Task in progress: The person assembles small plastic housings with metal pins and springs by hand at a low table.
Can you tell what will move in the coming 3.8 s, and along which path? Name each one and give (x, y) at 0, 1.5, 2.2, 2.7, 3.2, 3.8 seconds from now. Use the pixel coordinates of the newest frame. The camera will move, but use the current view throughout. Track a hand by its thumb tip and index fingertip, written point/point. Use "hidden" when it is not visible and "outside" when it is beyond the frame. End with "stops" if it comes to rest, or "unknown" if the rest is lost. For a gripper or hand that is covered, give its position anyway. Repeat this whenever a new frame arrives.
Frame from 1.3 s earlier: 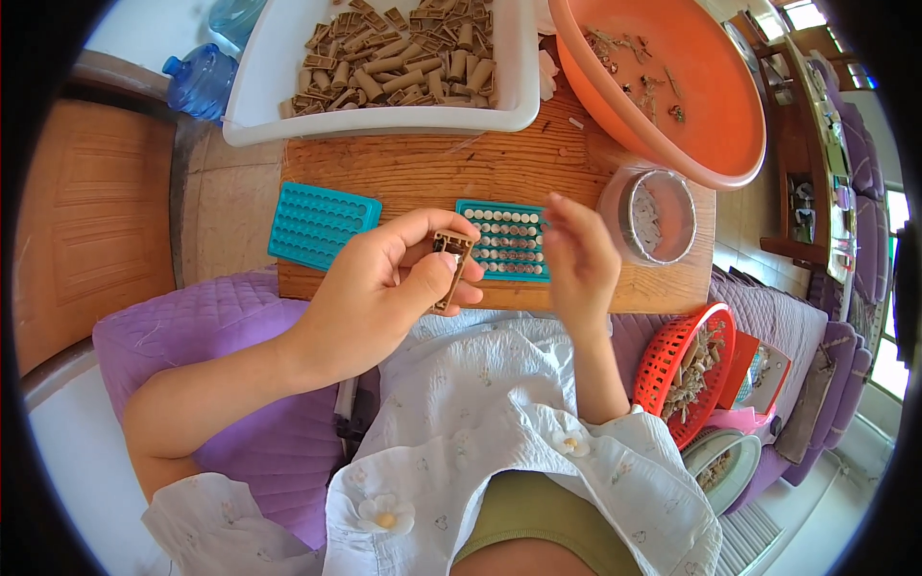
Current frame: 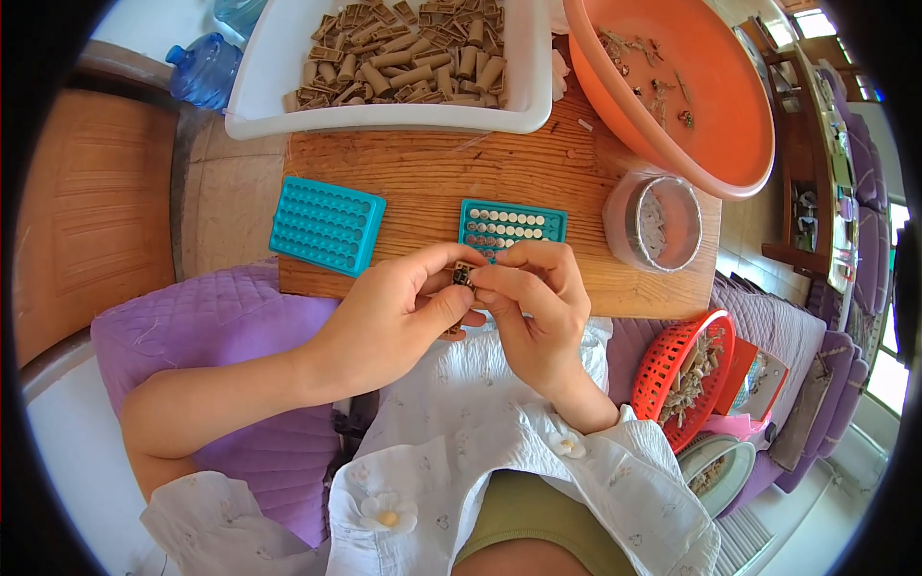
tan plastic housing half: (460, 292) (460, 274) (470, 277) (471, 280) (446, 233) (435, 200)
silver button battery: hidden (548, 226) (490, 267) hidden hidden hidden
left hand: (467, 294)/(487, 266) (463, 271)/(483, 248) (468, 284)/(488, 245) (462, 304)/(476, 273) (455, 224)/(471, 207) (443, 212)/(457, 173)
right hand: (487, 288)/(486, 274) (551, 231)/(555, 223) (478, 277)/(499, 267) (479, 296)/(490, 257) (465, 231)/(475, 200) (433, 251)/(468, 202)

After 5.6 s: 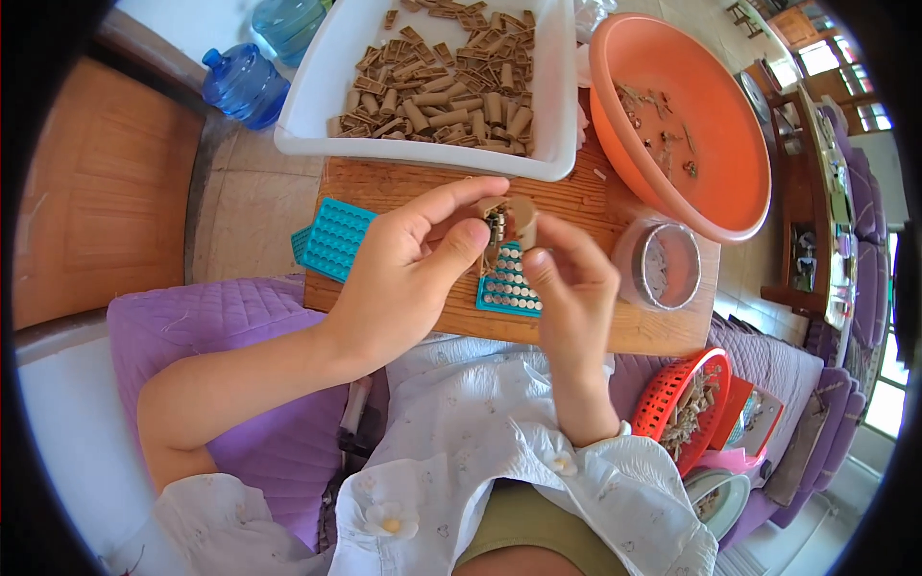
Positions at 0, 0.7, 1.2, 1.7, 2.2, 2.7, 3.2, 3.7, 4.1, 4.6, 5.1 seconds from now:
tan plastic housing half: (491, 230) (483, 228) (482, 246) (486, 243) (456, 227) (455, 236) (474, 259) (487, 273) (488, 271) (489, 283) (477, 293)
tan plastic housing cover: (521, 220) (494, 232) (484, 235) (489, 234) (461, 221) (461, 229) (477, 258) (490, 273) (490, 271) (492, 284) (480, 293)
small white plastic tab: hidden hidden hidden hidden hidden hidden hidden (604, 263) (511, 245) (515, 262) (495, 279)
left hand: (485, 225)/(504, 196) (486, 246)/(492, 203) (499, 263)/(499, 217) (504, 259)/(500, 228) (459, 206)/(479, 211) (460, 213)/(482, 218) (475, 232)/(499, 230) (475, 242)/(503, 249) (471, 236)/(504, 250) (481, 251)/(506, 261) (473, 266)/(492, 274)
right hand: (526, 250)/(531, 209) (484, 268)/(494, 238) (446, 268)/(459, 249) (473, 286)/(471, 261) (644, 253)/(656, 226) (636, 254)/(643, 233) (667, 249)/(666, 236) (626, 255)/(622, 252) (532, 239)/(528, 238) (527, 257)/(530, 256) (501, 275)/(504, 274)

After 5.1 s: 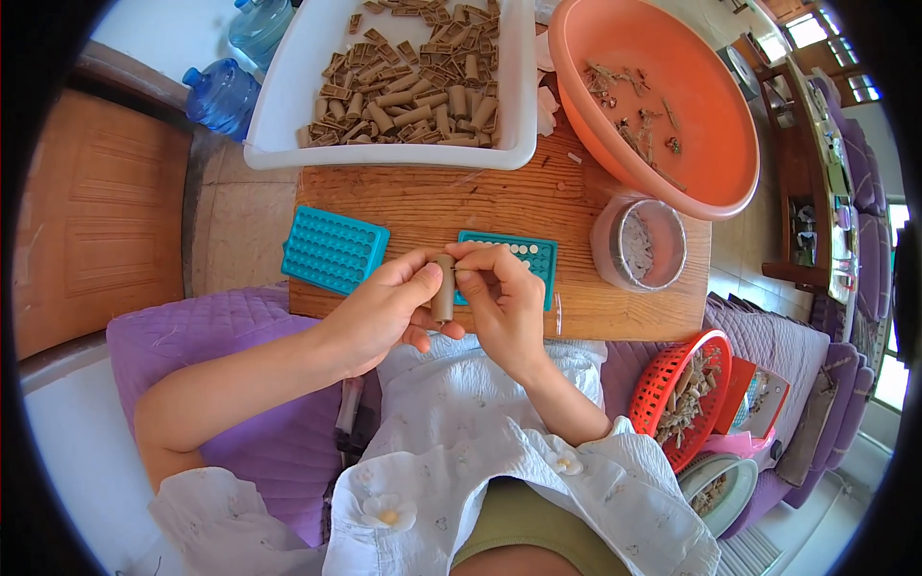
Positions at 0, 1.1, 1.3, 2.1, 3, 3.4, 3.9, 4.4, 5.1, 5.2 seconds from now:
tan plastic housing half: hidden hidden hidden hidden (449, 318) (435, 310) (439, 282) (458, 275) (456, 280) (447, 271)
LED wire string with switch module: hidden hidden hidden hidden (497, 322) (489, 313) (504, 303) (480, 285) (472, 288) (462, 281)
left hand: (434, 260)/(457, 267) (422, 71)/(431, 59) (438, 79)/(446, 67) (434, 78)/(439, 74) (493, 345)/(503, 300) (485, 335)/(484, 299) (450, 294)/(476, 275) (466, 317)/(464, 260) (465, 328)/(463, 241) (461, 317)/(459, 234)
right hand: (464, 267)/(467, 265) (740, 304)/(741, 288) (747, 184)/(748, 171) (639, 79)/(633, 73) (513, 328)/(524, 301) (495, 328)/(504, 303) (494, 323)/(517, 300) (483, 300)/(496, 279) (479, 305)/(486, 297) (476, 302)/(479, 294)

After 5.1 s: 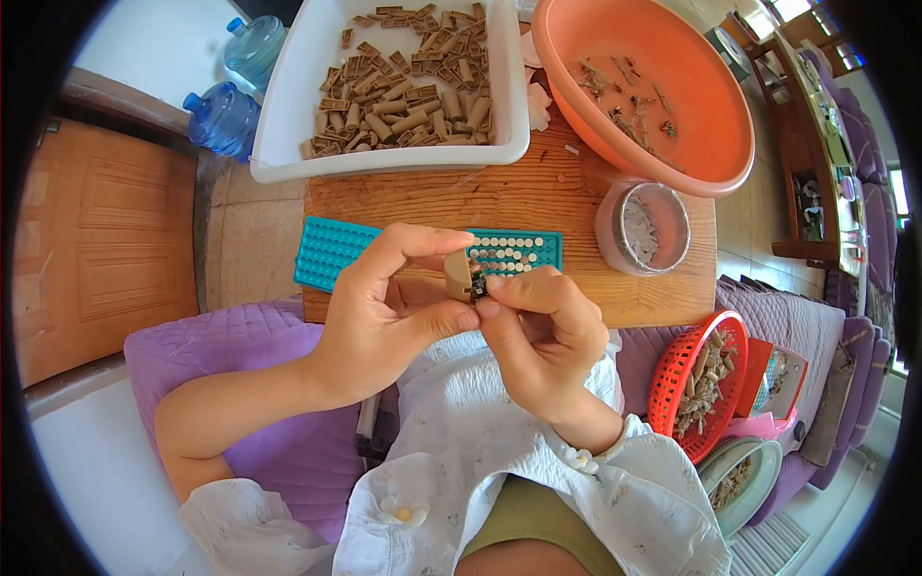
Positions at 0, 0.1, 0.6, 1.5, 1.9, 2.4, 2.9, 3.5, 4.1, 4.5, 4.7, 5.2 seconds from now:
tan plastic housing half: (460, 275) (450, 267) (432, 240) (456, 255) (439, 243) (452, 266) (447, 278) (458, 292) (461, 303) (461, 325) stops
LED wire string with switch module: (477, 282) (466, 275) (434, 236) (454, 262) (435, 233) (451, 256) (446, 267) (455, 293) hidden hidden hidden hidden
silver button battery: hidden hidden hidden hidden hidden hidden hidden hidden (469, 303) (470, 319) (474, 321) hidden
left hand: (472, 321)/(463, 236) (467, 311)/(459, 230) (435, 243)/(441, 197) (455, 272)/(465, 228) (449, 251)/(452, 200) (458, 266)/(463, 230) (456, 279)/(466, 252) (451, 304)/(476, 280) (464, 313)/(474, 287) (466, 325)/(475, 311) (466, 323)/(477, 309) (464, 335)/(477, 321)
right hand: (485, 299)/(491, 290) (482, 295)/(483, 287) (456, 280)/(478, 238) (443, 276)/(459, 227) (536, 248)/(536, 226) (544, 246)/(544, 236) (470, 283)/(473, 269) (550, 282)/(552, 270) (477, 307)/(482, 296) (479, 322)/(477, 316) (476, 323)/(482, 315) (484, 318)/(486, 296)

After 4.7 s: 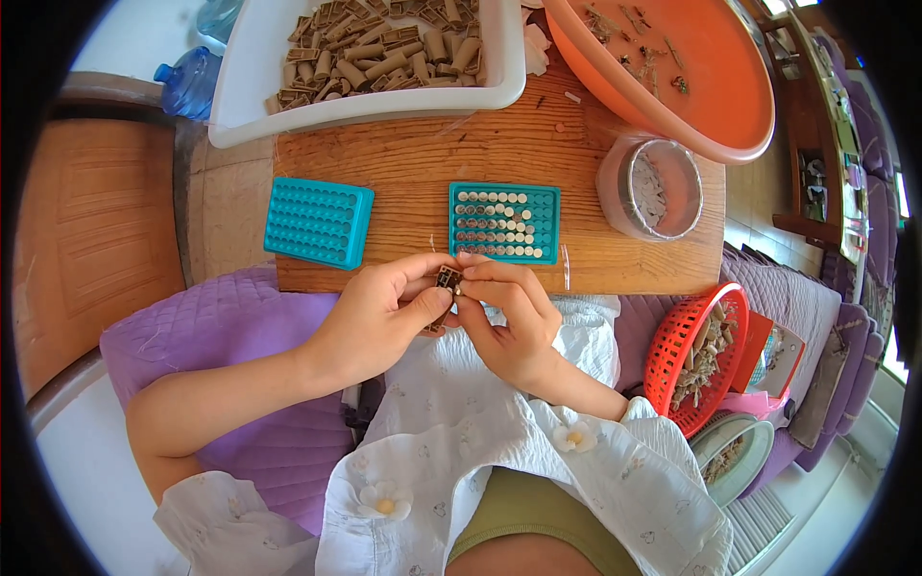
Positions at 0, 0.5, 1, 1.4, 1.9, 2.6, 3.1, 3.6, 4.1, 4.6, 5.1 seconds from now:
tan plastic housing half: (445, 291) (452, 293) (455, 295) (459, 284) (466, 283) (458, 274) (446, 215) (423, 216) (447, 232) (463, 263) (464, 258)
silver button battery: hidden hidden (540, 250) (493, 281) (477, 293) hidden hidden hidden hidden hidden hidden
left hand: (449, 292)/(462, 274) (447, 305)/(463, 288) (447, 308)/(467, 296) (451, 303)/(469, 277) (457, 297)/(471, 269) (450, 289)/(461, 263) (453, 234)/(468, 218) (447, 218)/(462, 211) (465, 233)/(479, 225) (479, 264)/(491, 257) (475, 259)/(488, 251)
right hand: (462, 292)/(467, 284) (471, 285)/(472, 260) (545, 257)/(547, 244) (499, 284)/(507, 273) (475, 292)/(484, 293) (472, 284)/(478, 265) (453, 233)/(436, 157) outside (337, 36)/(329, 25) (400, 7)/(403, 7) (348, 89)/(320, 74)

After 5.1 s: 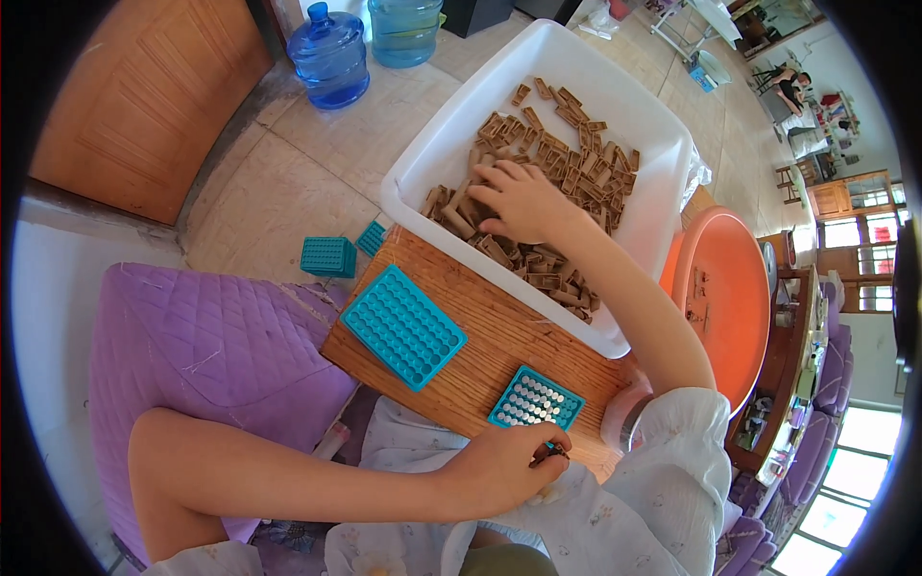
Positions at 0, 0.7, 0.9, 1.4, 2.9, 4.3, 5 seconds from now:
tan plastic housing half: (547, 452) (547, 454) (545, 453) (546, 457) (546, 415) (586, 407) (569, 441)
tan plastic housing cover: hidden hidden hidden hidden (618, 327) (580, 394) (575, 431)
left hand: (565, 462)/(559, 451) (565, 464)/(560, 453) (562, 463)/(558, 452) (561, 464)/(557, 454) (553, 405)/(567, 393) (579, 425)/(595, 390) (579, 485)/(599, 429)
right hand: (488, 222)/(474, 187) (570, 208)/(560, 184) (520, 250)/(496, 221) (601, 201)/(585, 186) (624, 342)/(633, 329) (549, 415)/(562, 395) (529, 405)/(567, 396)

